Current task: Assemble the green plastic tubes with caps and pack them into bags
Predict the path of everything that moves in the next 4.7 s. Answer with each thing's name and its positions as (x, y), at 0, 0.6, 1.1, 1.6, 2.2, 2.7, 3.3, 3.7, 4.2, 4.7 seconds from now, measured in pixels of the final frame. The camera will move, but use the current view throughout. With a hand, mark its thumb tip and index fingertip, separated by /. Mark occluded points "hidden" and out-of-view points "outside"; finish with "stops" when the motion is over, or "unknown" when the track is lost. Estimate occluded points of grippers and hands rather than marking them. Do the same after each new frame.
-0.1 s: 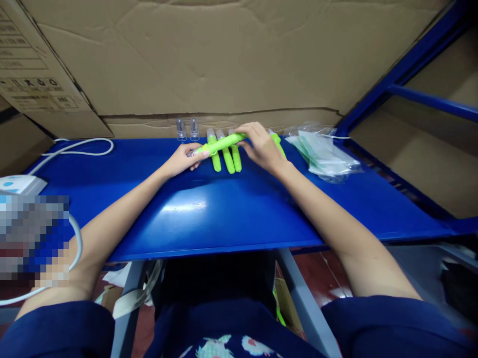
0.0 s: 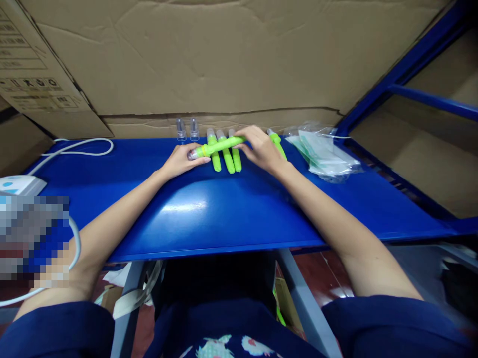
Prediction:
green plastic tube: (220, 146) (215, 143) (217, 148) (212, 150) (207, 149) (204, 154) (215, 133) (251, 128) (245, 138) (237, 152)
clear plastic cap: (193, 154) (194, 151) (198, 154) (197, 153) (193, 155) (195, 155) (206, 127) (238, 126) (235, 135) (233, 136)
left hand: (210, 159)/(204, 154) (208, 155)/(203, 141) (209, 159)/(205, 145) (208, 159)/(203, 144) (206, 159)/(196, 150) (194, 154)/(198, 148) (194, 150)/(194, 126) (193, 151)/(194, 131) (194, 151)/(194, 134) (193, 152)/(193, 141)
right hand: (234, 144)/(230, 141) (238, 136)/(237, 130) (243, 128)/(245, 146) (235, 139)/(241, 147) (230, 144)/(232, 142) (232, 136)/(240, 159) (241, 127)/(247, 136) (259, 122)/(269, 128) (252, 136)/(262, 140) (245, 151)/(252, 153)

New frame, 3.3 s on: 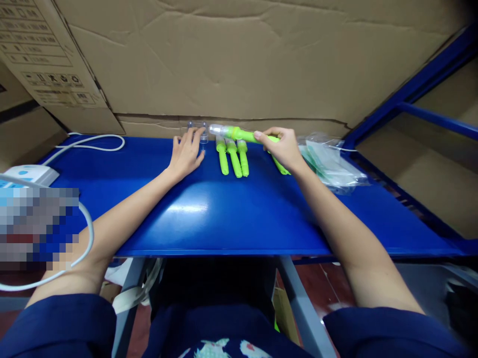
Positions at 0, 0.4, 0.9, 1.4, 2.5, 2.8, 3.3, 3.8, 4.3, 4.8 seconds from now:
green plastic tube: (246, 136) (270, 134) (262, 143) (253, 156) (259, 152) stops
green plastic tube: (279, 165) (279, 165) (279, 165) (279, 165) (273, 154) (277, 151) (278, 150) (277, 147) (255, 155) (251, 152)
clear plastic cap: (218, 130) (248, 131) (245, 140) stops
clear plastic cap: (190, 126) (190, 126) (190, 126) (190, 126) (190, 126) (193, 127) (196, 128) (188, 138) (193, 138) (205, 140)
left hand: (203, 152)/(206, 128) (202, 153)/(205, 133) (203, 153)/(204, 137) (202, 154)/(203, 142) (196, 148)/(193, 132) (204, 139)/(188, 120) (200, 133)/(194, 122) (192, 144)/(186, 132) (192, 131)/(183, 134) (210, 137)/(200, 138)
right hand: (253, 132)/(257, 142) (269, 129)/(278, 136) (261, 142)/(271, 147) (253, 156)/(260, 159) (263, 158)/(269, 147) (264, 158)/(269, 146) (263, 159)/(268, 147) (261, 151)/(266, 139) (237, 161)/(231, 147) (234, 159)/(229, 147)

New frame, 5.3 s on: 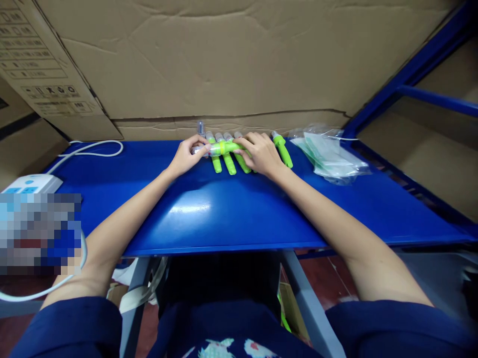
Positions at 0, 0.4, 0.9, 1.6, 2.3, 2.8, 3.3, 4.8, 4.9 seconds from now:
green plastic tube: (229, 147) (230, 151) (227, 153) (226, 149) (221, 148) (222, 150) (220, 153) (218, 159) (219, 158)
clear plastic cap: (202, 150) (207, 156) (209, 154) (205, 150) (196, 149) (200, 154) (195, 155) (198, 159) (198, 159)
left hand: (212, 145)/(211, 146) (217, 159)/(214, 151) (216, 161)/(215, 147) (216, 158)/(208, 144) (209, 157)/(198, 146) (213, 158)/(201, 152) (209, 161)/(197, 154) stops
right hand: (235, 150)/(232, 143) (234, 152)/(233, 146) (234, 155)/(233, 153) (233, 145)/(234, 143) (237, 150)/(240, 153) (238, 140)/(241, 143) (235, 154)/(234, 152) (229, 160)/(230, 160) (230, 159)/(230, 158)

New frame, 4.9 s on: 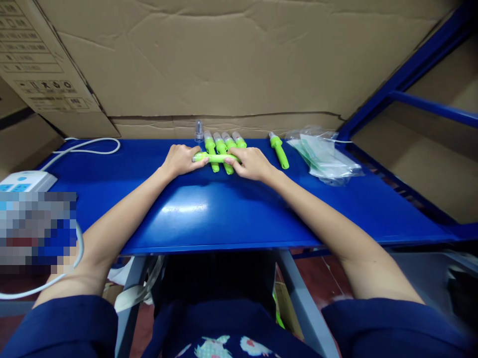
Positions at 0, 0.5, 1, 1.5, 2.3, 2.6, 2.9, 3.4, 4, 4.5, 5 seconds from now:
green plastic tube: (241, 144) (241, 144) (241, 144) (241, 144) (241, 144) (241, 144) (243, 154) stops
green plastic tube: (217, 158) (220, 161) (244, 139) (259, 137) (254, 146) (252, 147) (251, 151) stops
clear plastic cap: (196, 158) (202, 159) (220, 134) (243, 128) (244, 134) (243, 137) (248, 135) stops
left hand: (207, 160)/(196, 156) (216, 166)/(202, 156) (211, 153)/(201, 124) (204, 151)/(201, 131) (199, 153)/(200, 139) (206, 157)/(210, 147) (208, 159)/(212, 148) (210, 164)/(211, 149) (213, 163)/(213, 149) (209, 157)/(209, 143) (191, 141)/(197, 127)
right hand: (227, 159)/(228, 158) (219, 164)/(218, 157) (245, 144)/(245, 137) (260, 142)/(262, 140) (256, 151)/(257, 146) (255, 152)/(255, 149) (251, 153)/(254, 151) (249, 154)/(252, 151) (248, 154)/(251, 152) (258, 146)/(259, 145) (273, 143)/(279, 135)

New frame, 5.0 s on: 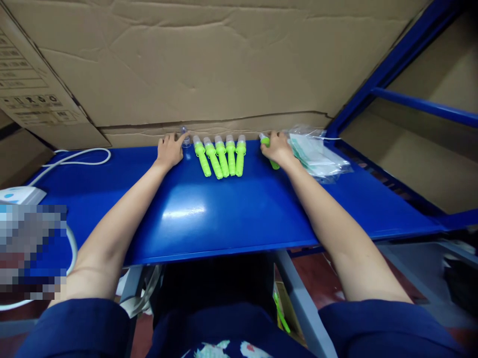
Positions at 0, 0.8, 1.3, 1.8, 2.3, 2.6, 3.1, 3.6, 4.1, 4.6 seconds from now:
green plastic tube: (269, 150) (267, 152) (257, 139) (214, 151) (218, 157) (218, 157) (216, 166) (210, 153) (208, 153) (208, 149)
clear plastic cap: (185, 136) (179, 143) (177, 147) (185, 152) (195, 158) (198, 158) (201, 165) (184, 155) (181, 156) (179, 153)
left hand: (182, 147)/(187, 133) (176, 153)/(183, 141) (178, 156)/(179, 139) (193, 155)/(186, 148) (200, 163)/(195, 152) (203, 163)/(198, 151) (213, 172)/(203, 155) (199, 158)/(187, 151) (198, 160)/(185, 149) (194, 153)/(181, 149)
right hand: (263, 145)/(269, 136) (260, 150)/(260, 137) (254, 144)/(248, 127) (225, 158)/(209, 149) (216, 161)/(211, 147) (217, 161)/(215, 147) (212, 163)/(212, 151) (217, 160)/(218, 145) (226, 140)/(230, 162) (223, 145)/(226, 145)

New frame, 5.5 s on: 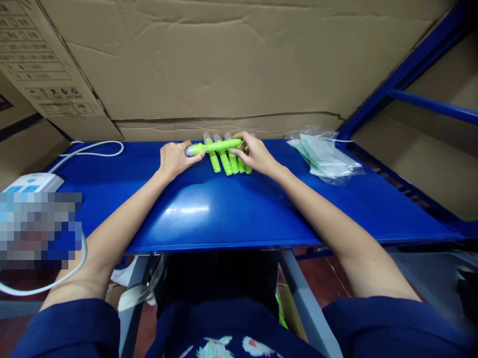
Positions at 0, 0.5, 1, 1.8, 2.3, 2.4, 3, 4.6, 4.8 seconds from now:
green plastic tube: (219, 146) (219, 155) (218, 156) (226, 138) (215, 149) (214, 151) (207, 168) (199, 159) (199, 159)
clear plastic cap: (190, 151) (192, 155) (192, 155) (194, 135) (191, 144) (193, 148) (200, 153) (191, 142) (190, 142)
clear plastic bag with green strip: (323, 154) (323, 154) (323, 154) (323, 154) (323, 154) (323, 154) (323, 154) (323, 150) (314, 138)
left hand: (204, 153)/(191, 152) (203, 153)/(191, 157) (201, 148)/(189, 156) (202, 144)/(192, 130) (193, 144)/(192, 138) (194, 147)/(194, 143) (199, 153)/(203, 149) (202, 155)/(197, 148) (200, 153)/(196, 146)
right hand: (230, 149)/(231, 142) (232, 155)/(235, 158) (227, 144)/(239, 159) (237, 128)/(235, 139) (221, 150)/(219, 145) (218, 154)/(216, 146) (207, 184)/(202, 175) (290, 140)/(295, 137) (303, 140)/(306, 130)

